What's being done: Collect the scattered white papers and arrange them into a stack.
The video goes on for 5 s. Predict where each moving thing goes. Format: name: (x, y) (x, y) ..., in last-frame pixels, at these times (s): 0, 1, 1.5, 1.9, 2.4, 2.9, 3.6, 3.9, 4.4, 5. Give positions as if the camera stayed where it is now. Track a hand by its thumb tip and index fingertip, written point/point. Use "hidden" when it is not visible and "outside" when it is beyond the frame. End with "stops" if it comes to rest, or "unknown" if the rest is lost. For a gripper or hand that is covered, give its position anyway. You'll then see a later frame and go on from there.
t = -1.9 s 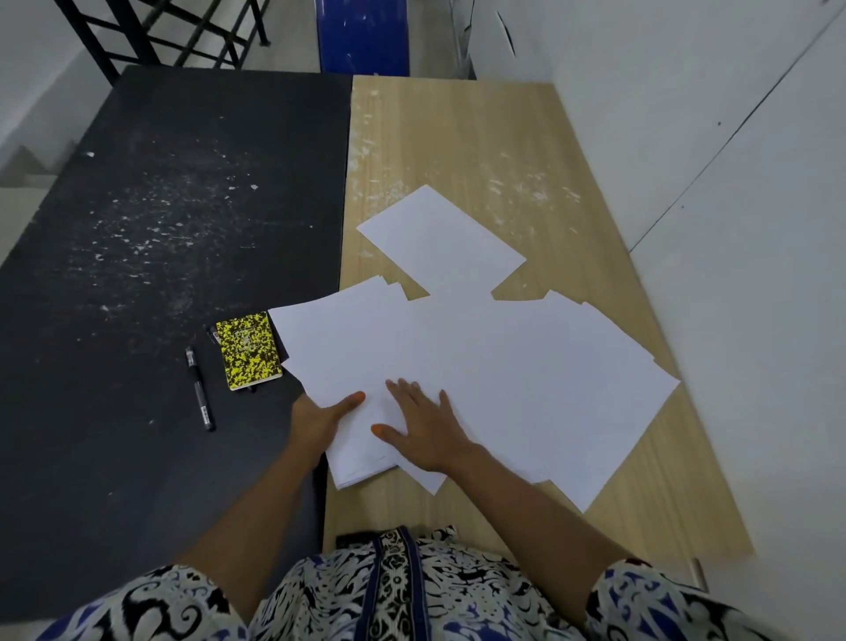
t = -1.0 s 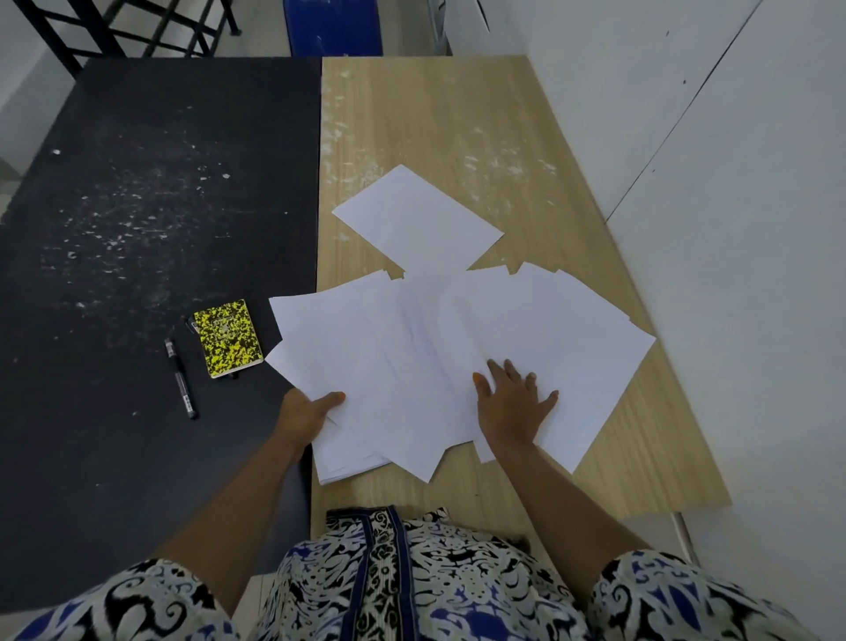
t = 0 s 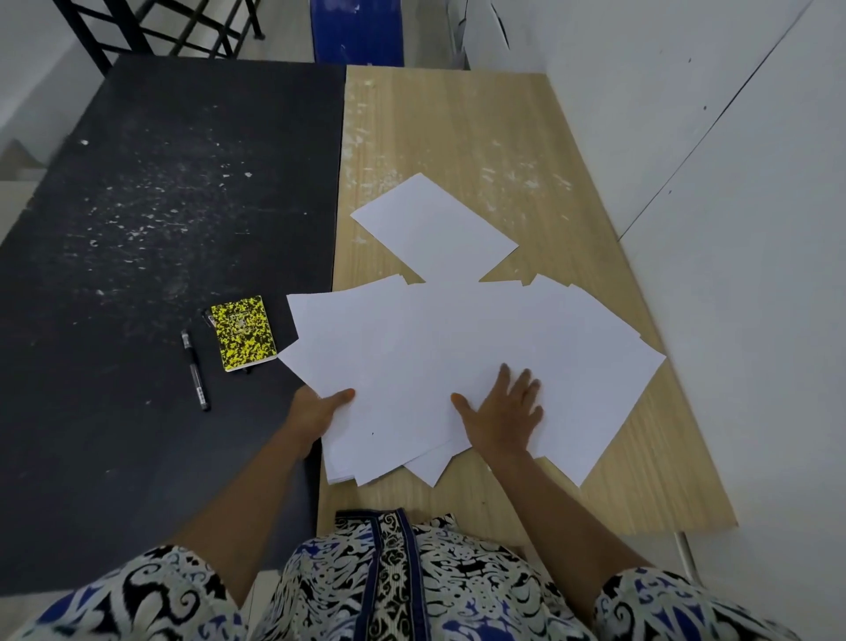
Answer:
stack of white papers: (364, 377) (360, 380) (356, 383) (365, 383) (365, 381) (363, 381) (363, 381) (362, 381) (361, 375) (350, 333)
white paper sheet: (486, 363) (472, 358) (373, 370) (369, 385) hidden hidden hidden hidden hidden hidden
white paper sheet: hidden hidden hidden hidden (485, 363) (473, 365) (484, 363) (480, 361) (373, 354) hidden
left hand: (353, 391)/(340, 382) (342, 391)/(337, 389) (301, 360)/(331, 358) (349, 395)/(336, 390) (347, 384)/(342, 382) (349, 394)/(337, 385) (347, 393)/(337, 384) (348, 392)/(337, 384) (350, 385)/(339, 380) (323, 355)/(308, 338)
right hand: (458, 393)/(508, 367) (501, 377)/(505, 362) (407, 381)/(407, 371) (432, 382)/(446, 359) (425, 399)/(458, 358) (442, 393)/(464, 358) (478, 385)/(521, 362) (501, 375)/(511, 363) (384, 423)/(383, 386) (450, 372)/(478, 347)

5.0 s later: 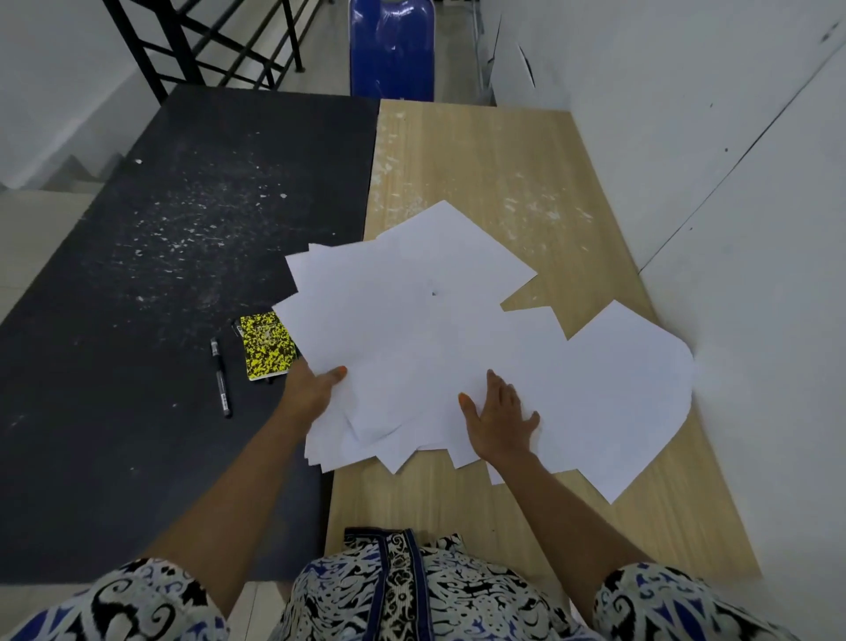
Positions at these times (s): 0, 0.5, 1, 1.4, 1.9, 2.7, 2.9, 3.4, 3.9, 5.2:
stack of white papers: (370, 350) (328, 299) (332, 313) (373, 368) (398, 344) (404, 287) (413, 299) (414, 313) (419, 326) (424, 321)
left hand: (343, 369)/(330, 353) (306, 318)/(293, 301) (306, 301)/(315, 296) (333, 355)/(336, 347) (354, 329)/(351, 322) (367, 305)/(357, 283) (370, 303)/(356, 280) (364, 271)/(345, 251) (322, 239)/(366, 259) (380, 313)/(372, 293)
right hand: (466, 394)/(494, 372) (456, 363)/(479, 359) (485, 311)/(426, 350) (478, 321)/(428, 347) (453, 332)/(450, 329) (471, 314)/(467, 300) (465, 319)/(470, 304) (462, 316)/(477, 296) (464, 311)/(480, 289) (460, 336)/(472, 327)

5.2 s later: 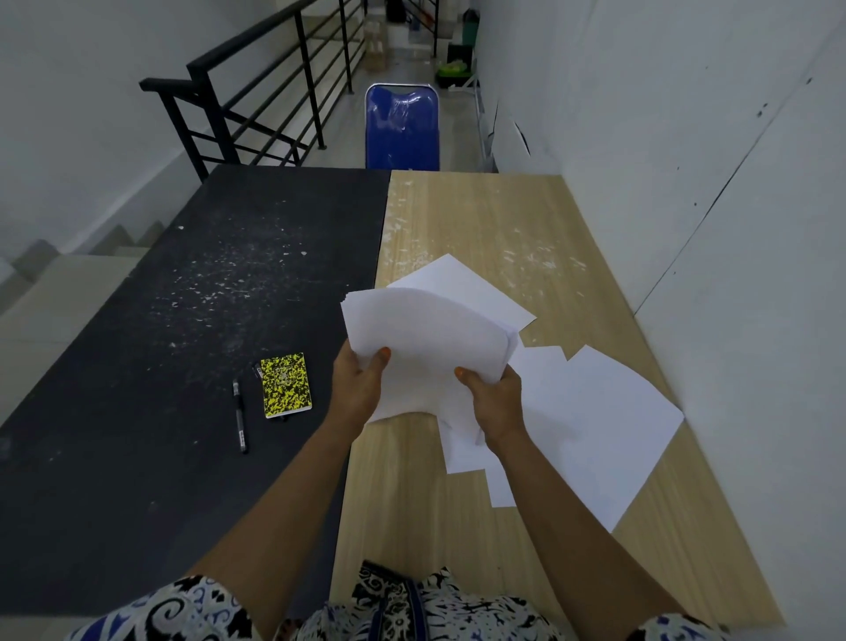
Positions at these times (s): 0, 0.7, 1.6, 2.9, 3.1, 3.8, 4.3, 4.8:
stack of white papers: (426, 357) (428, 350) (426, 413) (420, 447) stops
white paper sheet: (599, 430) (599, 430) (599, 430) (576, 426) (498, 417) (457, 422) (459, 438) (462, 435)
left hand: (387, 350)/(379, 333) (393, 342)/(377, 323) (394, 422)/(394, 409) (392, 455)/(388, 447) (388, 447)/(386, 445) (365, 412)/(385, 430) (396, 465)/(388, 447) (406, 445)/(388, 432)
right hand: (458, 370)/(469, 361) (463, 362)/(468, 355) (460, 400)/(467, 388) (524, 436)/(529, 437) (462, 439)/(466, 433) (436, 441)/(429, 468) (509, 455)/(560, 440) (528, 461)/(555, 451)

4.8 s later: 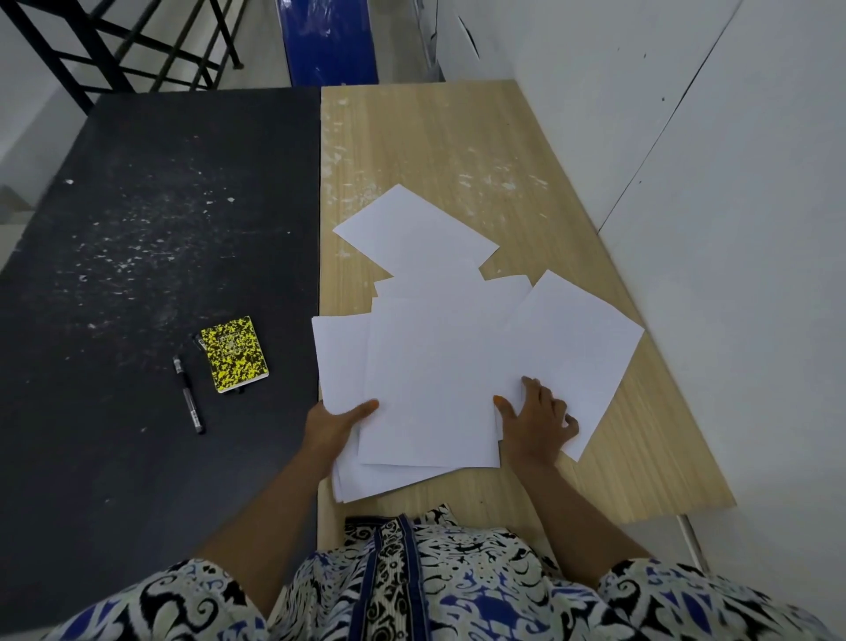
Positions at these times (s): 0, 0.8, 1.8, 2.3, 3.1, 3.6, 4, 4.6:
stack of white papers: (386, 403) (392, 398) (403, 400) (403, 402) (412, 361) (421, 360) (431, 363) (441, 369)
white paper sheet: (568, 359) (398, 382) hidden hidden hidden hidden hidden hidden
white paper sheet: (502, 317) (502, 317) (519, 353) (524, 349) (513, 350) (518, 354) (529, 345) hidden
left hand: (375, 400)/(355, 389) (367, 398)/(353, 393) (375, 412)/(359, 402) (376, 414)/(363, 402) (388, 361)/(396, 364) (403, 366)/(394, 363) (412, 386)/(389, 373) (417, 395)/(382, 377)
right hand: (501, 397)/(527, 382) (398, 431)/(404, 421) (529, 379)/(560, 363) (520, 378)/(522, 402) (482, 414)/(480, 405) (488, 417)/(476, 408) (537, 393)/(553, 391) (551, 362)/(603, 358)

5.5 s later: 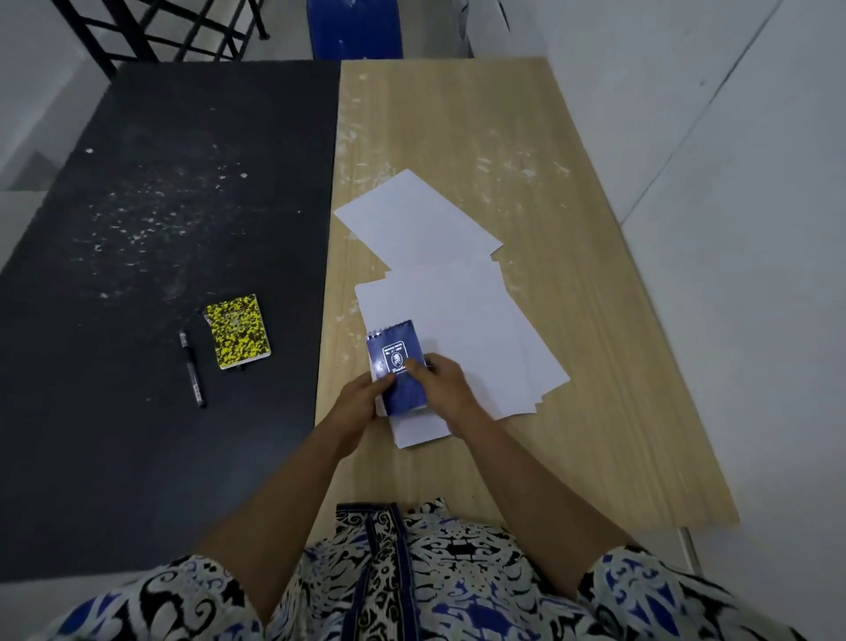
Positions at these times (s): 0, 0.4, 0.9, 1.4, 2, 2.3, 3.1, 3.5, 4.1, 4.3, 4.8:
small blue notebook: (397, 366) (298, 344) (235, 328) (241, 332) stops
white paper sheet: (416, 226) (416, 226) (416, 226) (416, 226) (416, 226) (414, 220) (474, 232) (459, 315) hidden hidden hidden
left hand: (391, 371)/(403, 370) (289, 348)/(292, 350) (264, 331)/(233, 321) (392, 333)/(362, 330) (424, 310)/(354, 292) (429, 320)/(353, 292) (405, 301)/(354, 291) (399, 334)/(376, 335) (417, 360)/(390, 353) (418, 365)/(390, 355) (414, 377)/(389, 360)
right hand: (407, 359)/(404, 371) (397, 374)/(402, 370) (400, 372)/(401, 368) (494, 330)/(516, 319) (481, 261)/(498, 253) (458, 245)/(495, 223) (509, 263)/(521, 264) (519, 355)/(550, 354) (498, 362)/(543, 348) (495, 349)/(544, 342) (519, 316)/(529, 340)

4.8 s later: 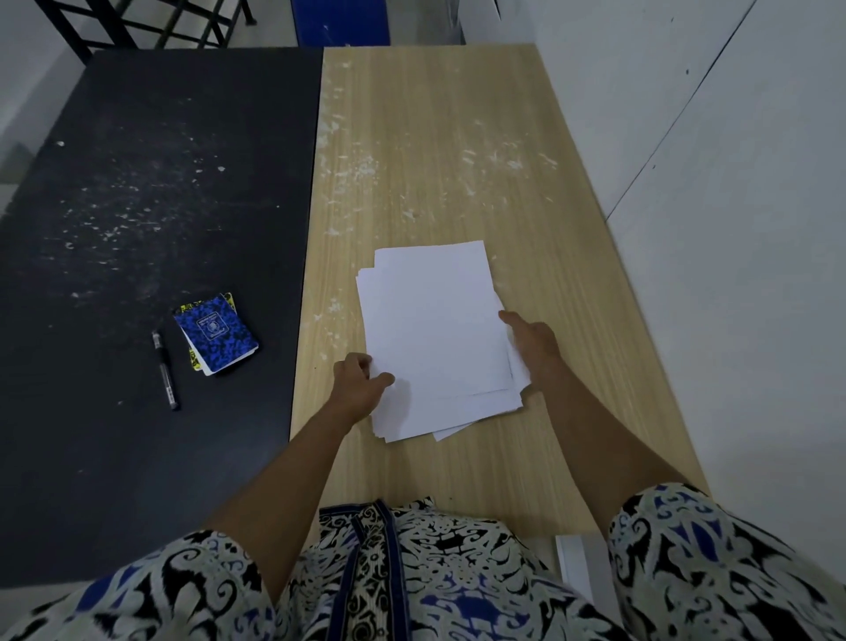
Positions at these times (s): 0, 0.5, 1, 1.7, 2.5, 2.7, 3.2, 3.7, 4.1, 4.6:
stack of white papers: (439, 341) (438, 343) (440, 341) (417, 283) (392, 298) (395, 272) (383, 273) (374, 272) (374, 267) (377, 262)
left hand: (392, 377)/(367, 360) (400, 370)/(368, 352) (378, 345)/(353, 345) (361, 300)/(364, 283) (341, 291)/(339, 276) (337, 272)/(336, 257) (332, 279)/(326, 260) (318, 274)/(318, 238) (336, 277)/(326, 244) (340, 274)/(316, 249)
right hand: (498, 314)/(508, 338) (493, 329)/(503, 342) (480, 361)/(479, 353) (469, 293)/(473, 273) (451, 291)/(457, 269) (452, 275)/(457, 261) (425, 296)/(434, 273) (412, 275)/(432, 250) (409, 268)/(434, 247) (410, 287)/(429, 263)

